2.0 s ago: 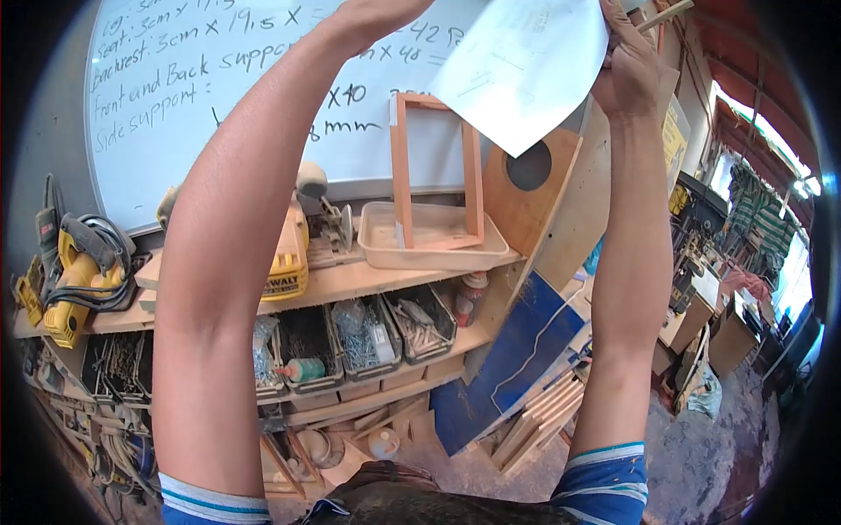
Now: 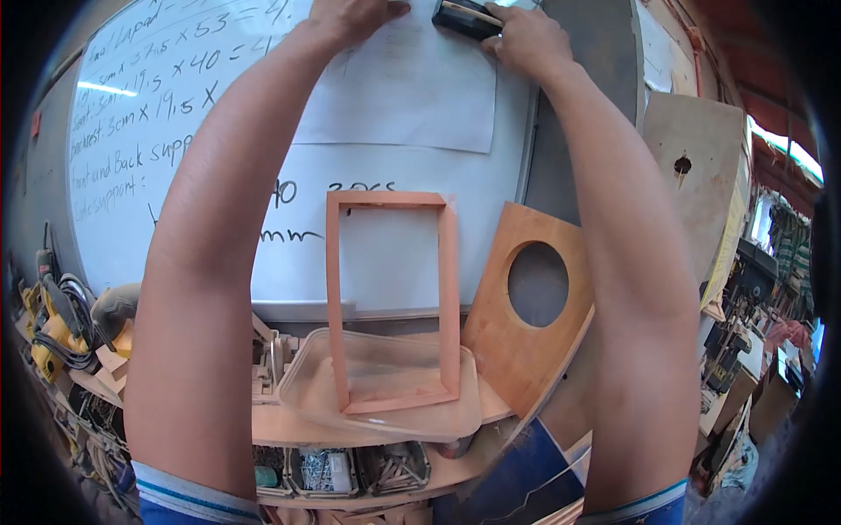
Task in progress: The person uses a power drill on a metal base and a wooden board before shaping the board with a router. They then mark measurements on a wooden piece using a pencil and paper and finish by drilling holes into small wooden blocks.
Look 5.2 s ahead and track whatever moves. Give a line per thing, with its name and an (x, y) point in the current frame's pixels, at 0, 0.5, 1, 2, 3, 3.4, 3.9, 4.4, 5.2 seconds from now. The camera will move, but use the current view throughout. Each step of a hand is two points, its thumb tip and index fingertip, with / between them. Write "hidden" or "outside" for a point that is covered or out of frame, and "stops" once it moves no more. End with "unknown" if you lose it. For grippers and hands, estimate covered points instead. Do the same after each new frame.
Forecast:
white paper sheet: (405, 81) (391, 112) hidden hidden hidden hidden hidden hidden hidden

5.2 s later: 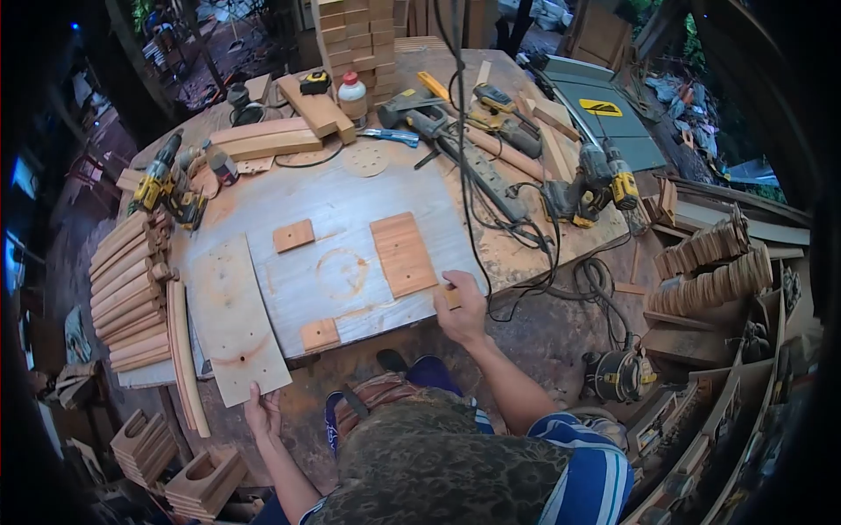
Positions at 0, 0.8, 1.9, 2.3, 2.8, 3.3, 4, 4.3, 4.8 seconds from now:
dark gray impact driver: (586, 181) (585, 179) (662, 177) (489, 300) (369, 307) (359, 306) (357, 304) (358, 304) (351, 307)
left hand: (249, 383)/(250, 373) (311, 431)/(314, 431) (344, 354)/(321, 345) (324, 345)/(294, 320) (319, 349)/(307, 329) (316, 350)/(308, 331) (316, 350)/(299, 323) (315, 349)/(299, 322) (316, 350)/(305, 329)
right hand: (438, 294)/(447, 276) (573, 203)/(596, 200) (649, 161)/(655, 148) (444, 325)/(451, 290) (323, 344)/(322, 324) (309, 345)/(306, 322) (307, 344)/(308, 324) stops

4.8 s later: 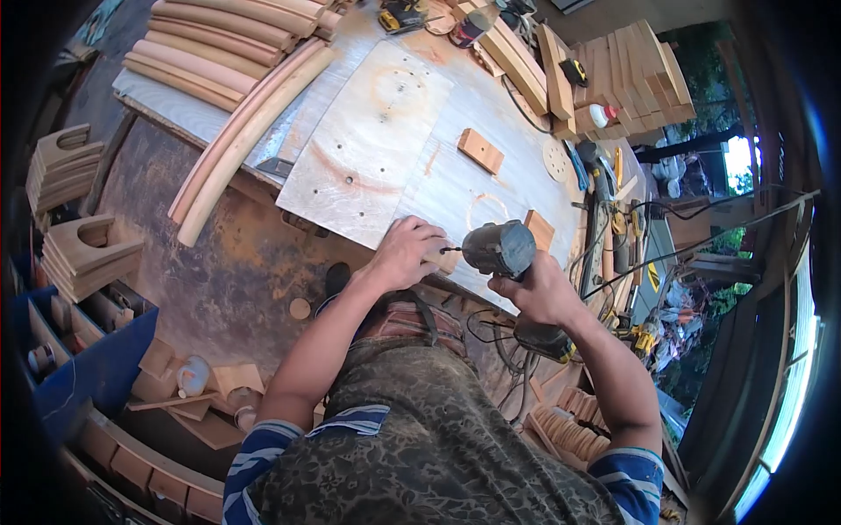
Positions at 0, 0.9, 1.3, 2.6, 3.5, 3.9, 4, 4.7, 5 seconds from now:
dark gray impact driver: (514, 272) (516, 268) (512, 270) (526, 270) (585, 314) (580, 305) (581, 302) (592, 301) (608, 292)
left hand: (433, 268)/(446, 244) (434, 267)/(446, 247) (436, 268)/(446, 248) (439, 274)/(447, 248) (472, 267)/(479, 228) (521, 295)/(535, 269) stops
right hand: (495, 285)/(499, 263) (502, 281)/(506, 259) (503, 285)/(509, 265) (518, 289)/(526, 266) (574, 318)/(580, 304) (570, 311)/(578, 306) (572, 307)/(581, 303) (583, 313)/(588, 299) (595, 291)/(597, 283)

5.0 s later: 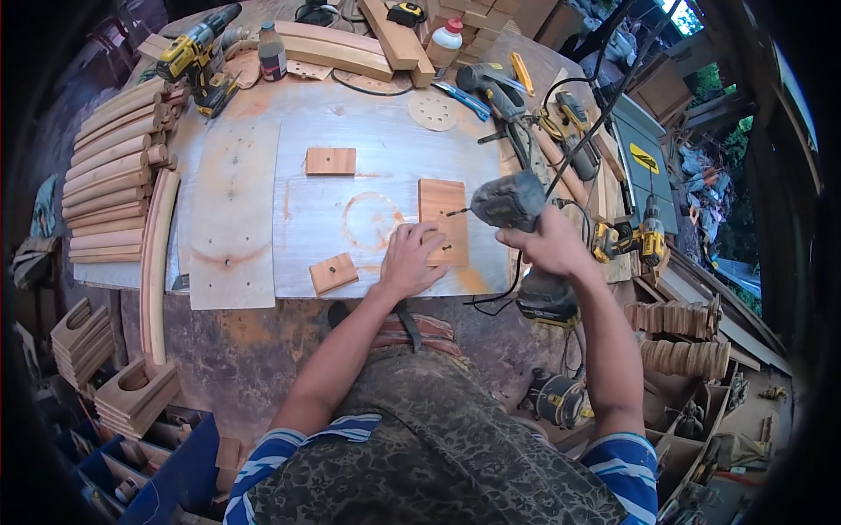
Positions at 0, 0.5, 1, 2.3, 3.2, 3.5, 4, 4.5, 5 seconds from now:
dark gray impact driver: (523, 228) (503, 216) (502, 206) (363, 129) (354, 128) (362, 115) (503, 233) (639, 337) (665, 323)
left hand: (443, 269)/(443, 236) (444, 268)/(446, 243) (444, 269)/(445, 244) (442, 269)/(442, 245) (443, 268)/(442, 246) (443, 269)/(443, 246) (443, 261)/(441, 247) (452, 251)/(451, 247) (463, 258)/(441, 232)
right hand: (498, 239)/(508, 224) (485, 225)/(499, 213) (487, 217)/(499, 202) (341, 146)/(366, 138) (343, 143)/(365, 133) (347, 134)/(364, 122) (478, 256)/(504, 208) (638, 328)/(642, 329) (670, 312)/(673, 316)

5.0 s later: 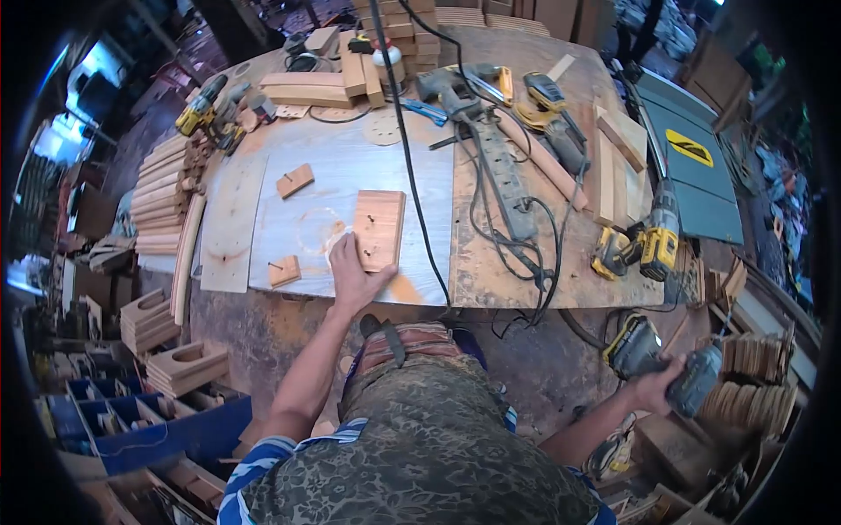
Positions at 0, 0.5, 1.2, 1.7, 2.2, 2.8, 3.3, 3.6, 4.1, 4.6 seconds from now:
dark gray impact driver: (674, 370) (687, 414) (403, 309) (369, 219) (372, 211) (368, 208) (361, 204) (366, 202) (368, 202) (395, 275)
left hand: (385, 264)/(357, 237) (387, 267)/(343, 230) (372, 259)/(362, 237) (373, 249)/(370, 213) (369, 223)/(371, 217) (368, 221)/(371, 215) (369, 221)/(371, 215) (369, 221)/(371, 215) (370, 223)/(368, 211) (391, 273)/(344, 231)
right hand: (683, 353)/(690, 360) (693, 405)/(713, 392) (389, 311)/(406, 279) (348, 228)/(367, 209) (348, 224)/(384, 210) (346, 222)/(378, 207) (343, 218)/(373, 202) (349, 217)/(376, 201) (351, 220)/(377, 201) (377, 281)/(388, 252)

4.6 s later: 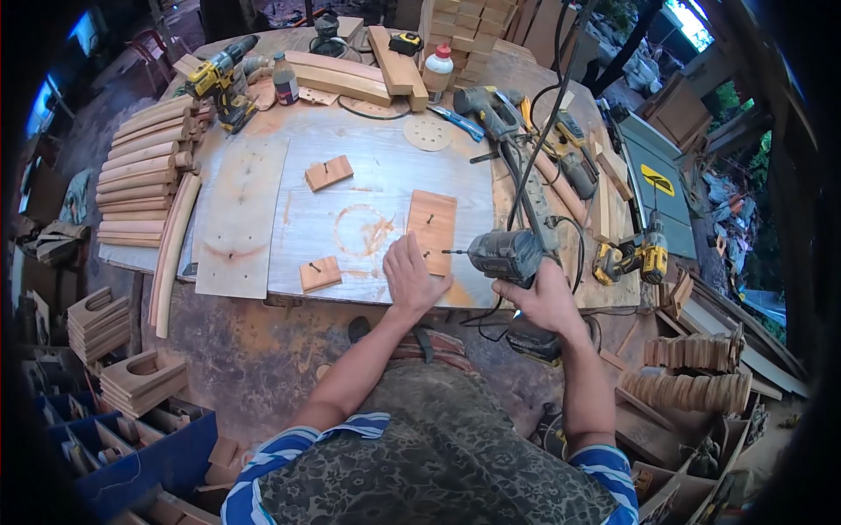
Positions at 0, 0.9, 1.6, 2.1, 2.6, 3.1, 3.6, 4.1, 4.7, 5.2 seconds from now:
dark gray impact driver: (516, 278) (390, 269) (364, 246) (394, 220) (686, 354) (712, 302) (706, 230) (689, 222) stops
small wooden block with one screw: (319, 273) (316, 263) (336, 259) (336, 259) (335, 254) (406, 326) (510, 366) (560, 326) (446, 259) (442, 257)
small wooden block with one screw: (328, 172) (328, 172) (334, 169) (323, 241) (311, 251) (381, 349) (501, 384) (551, 337) (421, 267) (412, 245)
larger wooden block with two screws: (430, 232) (435, 249) stops
left hand: (450, 278)/(409, 234) (324, 281)/(298, 243) (333, 183)/(321, 154) (324, 257)/(315, 217) (332, 267)/(310, 235) (414, 342)/(371, 334) (523, 377)/(494, 376) (568, 339)/(551, 325) (453, 270)/(415, 260) (435, 256)/(410, 235)
right hand: (500, 284)/(503, 258) (450, 297)/(453, 266) (440, 312)/(449, 286) (459, 310)/(474, 290) (618, 383)/(634, 375) (672, 294)/(676, 295) (688, 217)/(689, 223) (677, 209)/(676, 220) (639, 326)/(643, 330) (536, 364)/(541, 351)

